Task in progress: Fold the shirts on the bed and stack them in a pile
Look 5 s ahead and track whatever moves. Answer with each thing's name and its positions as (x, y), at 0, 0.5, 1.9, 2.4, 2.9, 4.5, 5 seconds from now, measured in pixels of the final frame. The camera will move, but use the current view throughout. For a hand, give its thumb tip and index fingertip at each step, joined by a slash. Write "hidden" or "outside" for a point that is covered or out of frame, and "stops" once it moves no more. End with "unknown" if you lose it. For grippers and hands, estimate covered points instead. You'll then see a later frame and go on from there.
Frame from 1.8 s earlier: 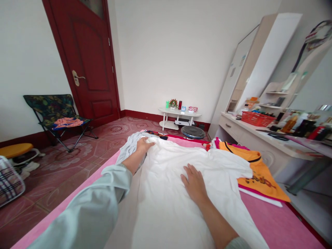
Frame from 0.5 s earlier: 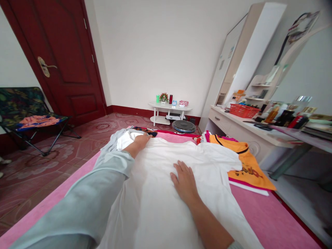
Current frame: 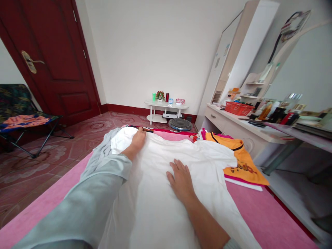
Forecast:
white T-shirt with teal print: (167, 180) (168, 183) (161, 230) (161, 237) (162, 238) (154, 217) (181, 197)
left hand: (143, 138)/(146, 134) (169, 154)/(169, 146) outside/(74, 234) outside outside outside unknown
right hand: (169, 172)/(170, 164) (169, 172)/(170, 163) outside/(237, 244) outside outside (150, 130)/(152, 128) (179, 145)/(179, 144)

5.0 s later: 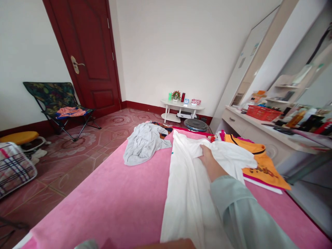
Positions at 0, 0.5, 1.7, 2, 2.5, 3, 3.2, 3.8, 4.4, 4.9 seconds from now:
white T-shirt with teal print: (200, 187) (201, 177) (203, 175) (203, 175) (203, 166) (199, 181) (198, 188) (207, 212) (213, 223) (213, 222)

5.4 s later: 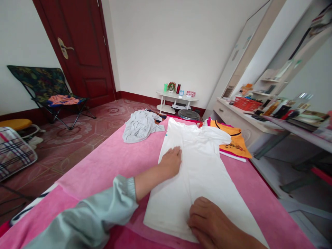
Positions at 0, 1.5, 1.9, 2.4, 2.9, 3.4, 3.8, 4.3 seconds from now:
left hand: (180, 161)/(181, 153) (164, 206)/(181, 210) (165, 206)/(175, 217) (164, 213)/(176, 220) (145, 217)/(150, 229) (168, 211)/(179, 203) (176, 185)/(177, 167) (183, 153)/(180, 151)
right hand: (197, 230)/(197, 237) (184, 167)/(180, 158) (201, 203)/(191, 206) (202, 216)/(191, 219) (202, 228)/(196, 232) (200, 231)/(202, 237) (182, 166)/(178, 153) (186, 167)/(186, 155)

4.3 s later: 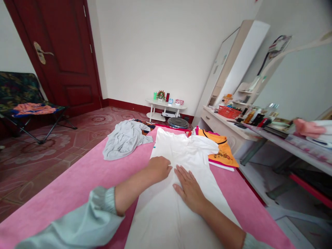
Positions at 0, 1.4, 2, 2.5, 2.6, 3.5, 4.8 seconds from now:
white T-shirt with teal print: (177, 180) (179, 174) (179, 185) (178, 185) (177, 185) (171, 170) (171, 167)
left hand: (171, 169)/(168, 166) (171, 165)/(171, 156) (170, 164)/(173, 154) (175, 151)/(175, 152) (174, 145)/(176, 145) (167, 148)/(168, 143) (167, 149)/(170, 147)
right hand: (175, 184)/(174, 170) (193, 130)/(194, 130) (225, 210)/(232, 211) (227, 220)/(239, 230) (223, 216)/(233, 227) (188, 144)/(186, 144) (177, 138)/(176, 136)

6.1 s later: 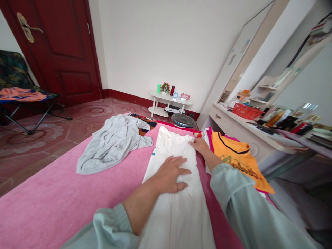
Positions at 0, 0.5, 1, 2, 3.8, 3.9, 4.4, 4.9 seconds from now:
white T-shirt with teal print: (176, 183) (175, 184) (173, 221) outside (177, 187) (175, 188) (182, 193) (177, 185)
left hand: (186, 187)/(192, 172) (177, 159)/(174, 148) (168, 162)/(168, 147) outside (163, 150)/(158, 143) (161, 155)/(158, 143) (184, 175)/(186, 160) (177, 171)/(174, 159)
right hand: (193, 141)/(194, 142) (179, 145)/(180, 137) (183, 171)/(185, 159) (189, 244)/(179, 222) (195, 157)/(198, 147) (194, 160)/(195, 151) (191, 161)/(187, 149) (181, 166)/(180, 156)

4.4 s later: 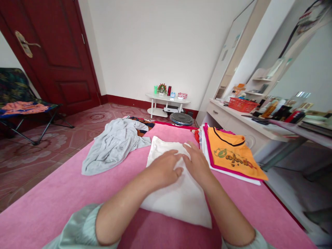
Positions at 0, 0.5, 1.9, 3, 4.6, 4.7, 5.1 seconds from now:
white T-shirt with teal print: (176, 183) (174, 178) (172, 176) (172, 176) (101, 161) (131, 163) (163, 216)
left hand: (179, 169)/(181, 155) (174, 166)/(171, 156) (177, 158)/(173, 147) (162, 195)/(155, 172) (132, 213)/(128, 221) (158, 237)/(167, 241) outside
right hand: (186, 156)/(182, 146) (178, 161)/(177, 153) (179, 157)/(182, 148) (181, 188)/(187, 171) unknown

